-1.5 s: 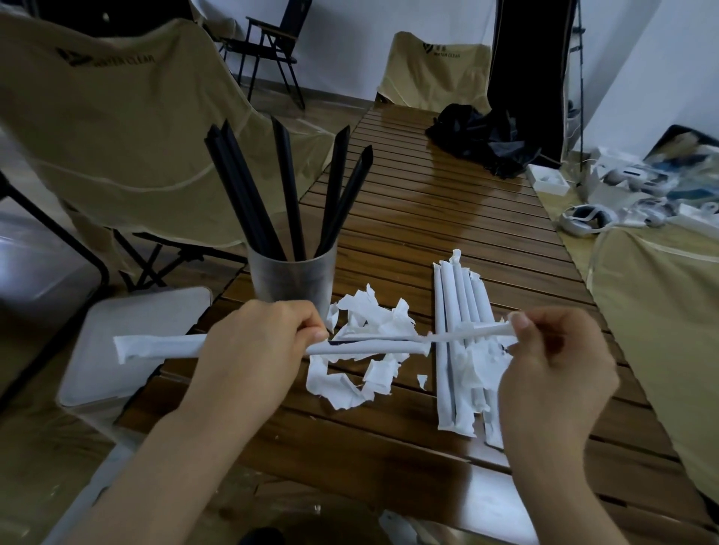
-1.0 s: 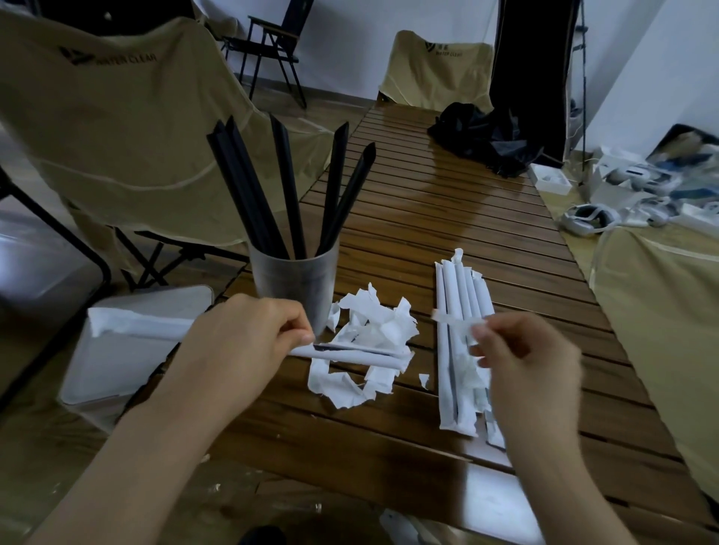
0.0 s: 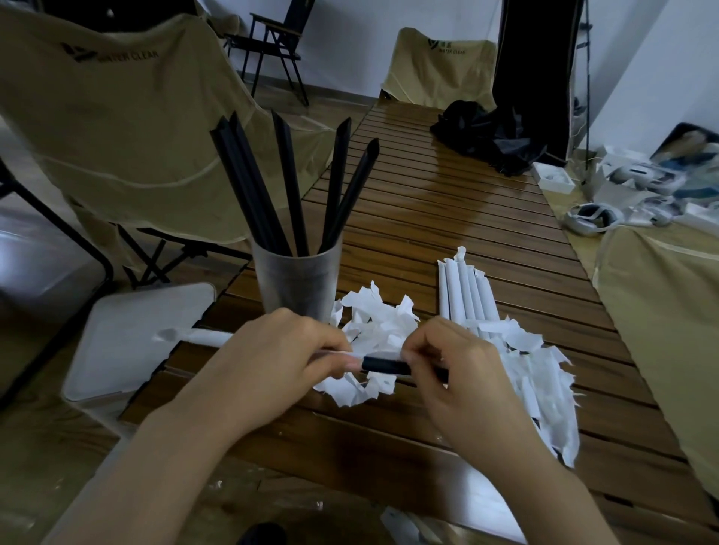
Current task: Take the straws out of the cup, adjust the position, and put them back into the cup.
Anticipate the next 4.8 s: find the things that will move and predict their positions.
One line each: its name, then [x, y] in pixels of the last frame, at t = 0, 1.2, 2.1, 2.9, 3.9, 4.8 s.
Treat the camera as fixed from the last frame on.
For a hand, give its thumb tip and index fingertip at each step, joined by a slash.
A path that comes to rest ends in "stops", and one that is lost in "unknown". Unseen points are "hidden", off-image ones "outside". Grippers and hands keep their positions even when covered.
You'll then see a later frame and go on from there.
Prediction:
black straw: [326, 357] [317, 362] [359, 352] [377, 354] [381, 348] [380, 342]
white paper straw wrapper: [264, 348] [267, 347] [309, 341] [338, 354] [342, 351] [341, 346]
left hand: [367, 356]/[362, 360] [358, 374]/[360, 362] [383, 371]/[386, 329] [377, 346]/[379, 346] [375, 346]/[376, 341] [371, 340]/[371, 334]
right hand: [402, 353]/[399, 361] [400, 345]/[386, 326] [404, 365]/[382, 352] [420, 352]/[416, 355] [432, 344]/[429, 351] [406, 354]/[399, 358]

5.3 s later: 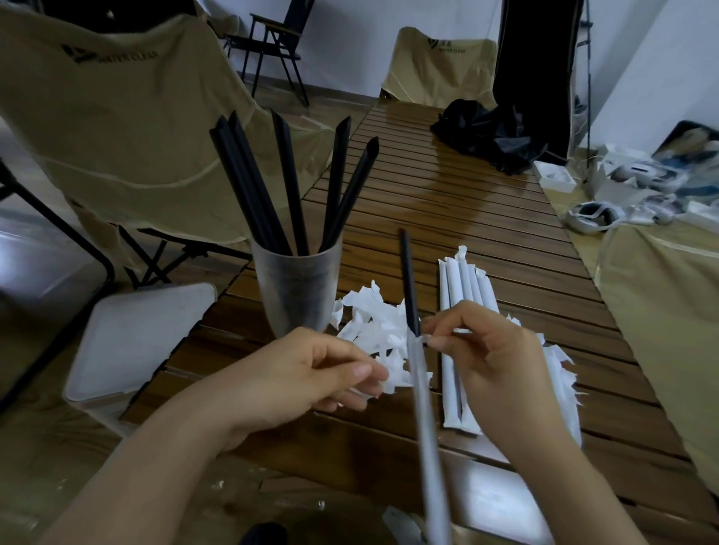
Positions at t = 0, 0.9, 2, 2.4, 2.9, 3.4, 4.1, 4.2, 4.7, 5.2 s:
black straw: [419, 371] [460, 419] [336, 340] [281, 340] [310, 295] [398, 213] [275, 229] stops
black straw in white paper wrapper: [447, 354] [447, 354] [447, 354] [447, 354] [447, 354] [447, 354] [447, 354] [447, 354] [447, 354] [446, 315]
white paper straw wrapper: [428, 444] [533, 464] [521, 368] [414, 346] [409, 356] stops
left hand: [368, 364]/[393, 367] [445, 403]/[447, 386] [294, 342]/[309, 343] [286, 339]/[308, 338] [284, 302]/[309, 286] [268, 261]/[275, 213] [266, 274]/[275, 233] [266, 273]/[270, 235] [353, 343]/[356, 335] [372, 350]/[377, 345]
right hand: [438, 336]/[436, 348] [455, 397]/[455, 401] [467, 331]/[464, 337] [445, 296]/[439, 304] [433, 267]/[401, 275] [493, 201]/[489, 178] [345, 269]/[355, 207] [405, 293]/[408, 239] [419, 357]/[438, 363] [466, 333]/[467, 349]

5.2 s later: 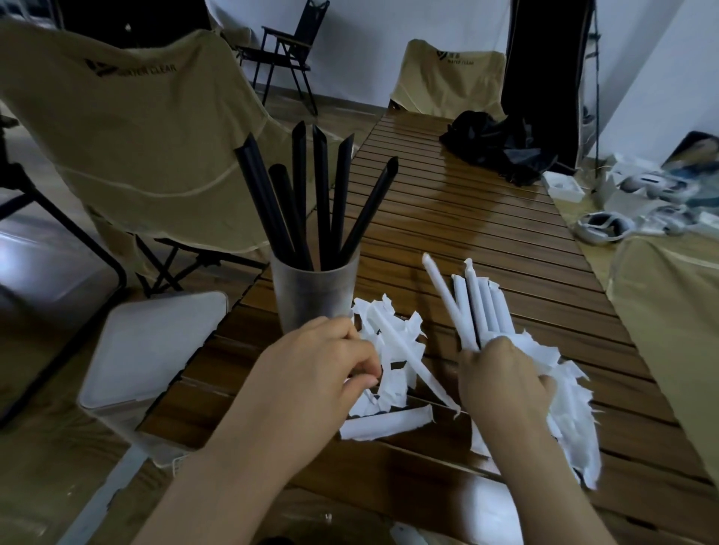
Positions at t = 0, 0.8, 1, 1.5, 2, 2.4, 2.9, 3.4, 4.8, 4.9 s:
black straw in white paper wrapper: [463, 331] [394, 215] [343, 254] [296, 309] [286, 315] [318, 327] [324, 359] [325, 360] [319, 348] [324, 346]
left hand: [390, 366]/[394, 360] [404, 341]/[416, 307] [423, 338]/[431, 301] [389, 329]/[386, 333] [377, 319]/[372, 323] [414, 342]/[400, 355] [412, 363]/[406, 373] [410, 354]/[411, 348] [362, 348]/[366, 338] [356, 346]/[357, 339]
right hand: [481, 348]/[482, 364] [459, 299]/[454, 331] [454, 321]/[462, 372] [409, 354]/[410, 342] [415, 325]/[408, 342] [428, 333]/[426, 347] [438, 334]/[429, 343] [434, 336]/[432, 352] [406, 373]/[392, 365] [428, 369]/[415, 361]

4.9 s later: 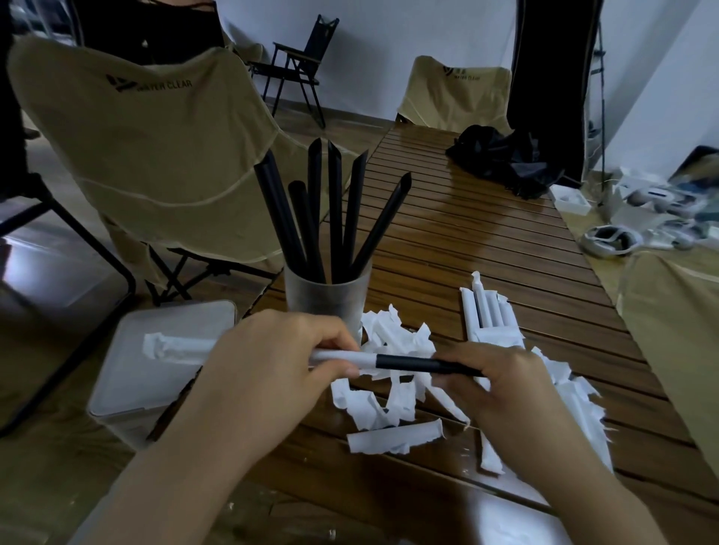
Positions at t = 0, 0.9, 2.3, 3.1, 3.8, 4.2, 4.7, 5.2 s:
black straw in white paper wrapper: [337, 358] [423, 371] [484, 356] [441, 371] [530, 376] [538, 378] [573, 400] [552, 416]
left hand: [368, 359]/[368, 351] [379, 354]/[380, 353] [392, 341]/[392, 340] [417, 369]/[412, 371] [406, 413]/[405, 419] [406, 372]/[408, 376] [369, 379]/[365, 379] [348, 366]/[354, 378]
right hand: [438, 383]/[425, 375] [409, 380]/[398, 354] [446, 355]/[419, 366] [436, 359]/[433, 373] [512, 367]/[481, 366] [520, 369]/[490, 377] [512, 381]/[508, 400] [511, 396]/[509, 420]

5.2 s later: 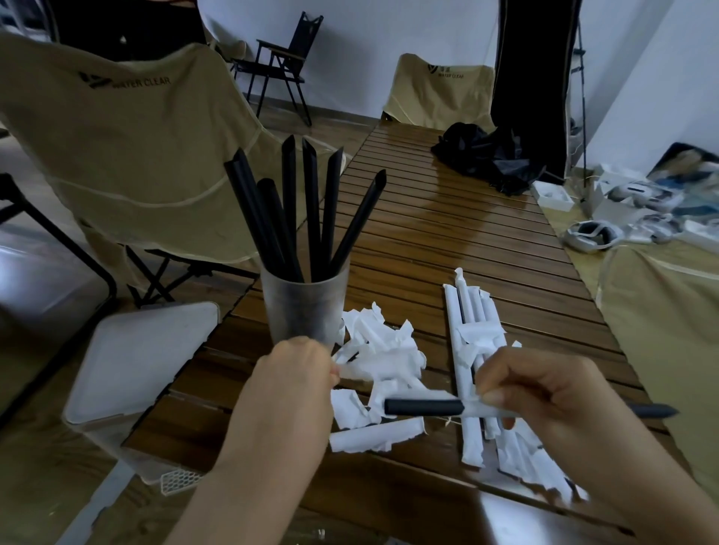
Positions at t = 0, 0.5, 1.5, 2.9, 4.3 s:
black straw in white paper wrapper: [528, 409] [537, 398] [498, 367] [470, 388] [304, 350]
left hand: [329, 366]/[335, 378] [413, 386]/[426, 345] [405, 357]/[411, 396] [411, 371]/[403, 393] [318, 328]/[321, 348]
right hand: [490, 391]/[486, 415] [481, 394]/[476, 408] [447, 372]/[435, 386] [444, 383]/[435, 398] [420, 367]/[408, 378]

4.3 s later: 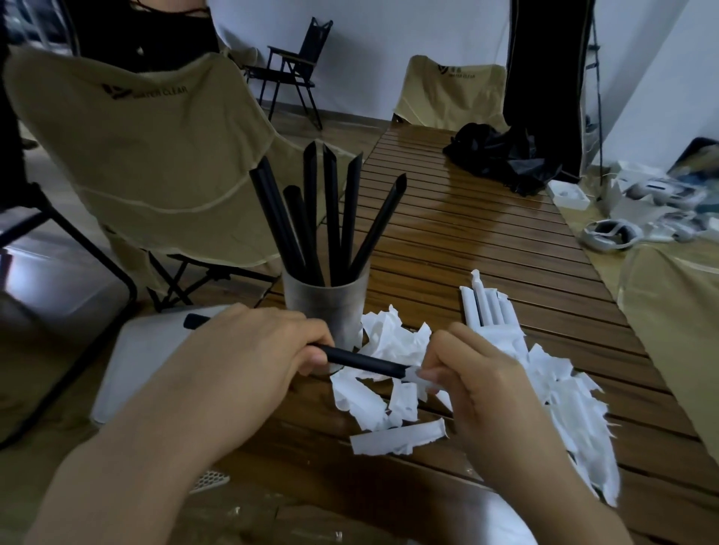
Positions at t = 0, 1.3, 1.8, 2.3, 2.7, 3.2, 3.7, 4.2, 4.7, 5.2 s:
black straw in white paper wrapper: [326, 353] [331, 136] [337, 200] [351, 246] stops
black straw in white paper wrapper: [471, 315] [471, 315] [471, 315] [508, 364] [517, 304] [456, 290] [373, 392] [352, 394] [341, 387] [341, 379]
left hand: [341, 332]/[344, 351] [295, 241]/[317, 205] [342, 266]/[330, 226] [358, 273]/[338, 219] [448, 366]/[458, 348] [510, 367]/[491, 343] [401, 333]/[389, 338] [439, 363]/[434, 378] [428, 354]/[427, 362] [435, 458]/[434, 412]
right hand: [440, 370]/[430, 381] [383, 379]/[370, 351] [491, 400]/[493, 397] [510, 379]/[518, 381] [527, 351]/[538, 372] [531, 353]/[511, 346] [473, 377]/[455, 378] [461, 371]/[455, 379] [468, 370]/[452, 366] [485, 344]/[477, 349]

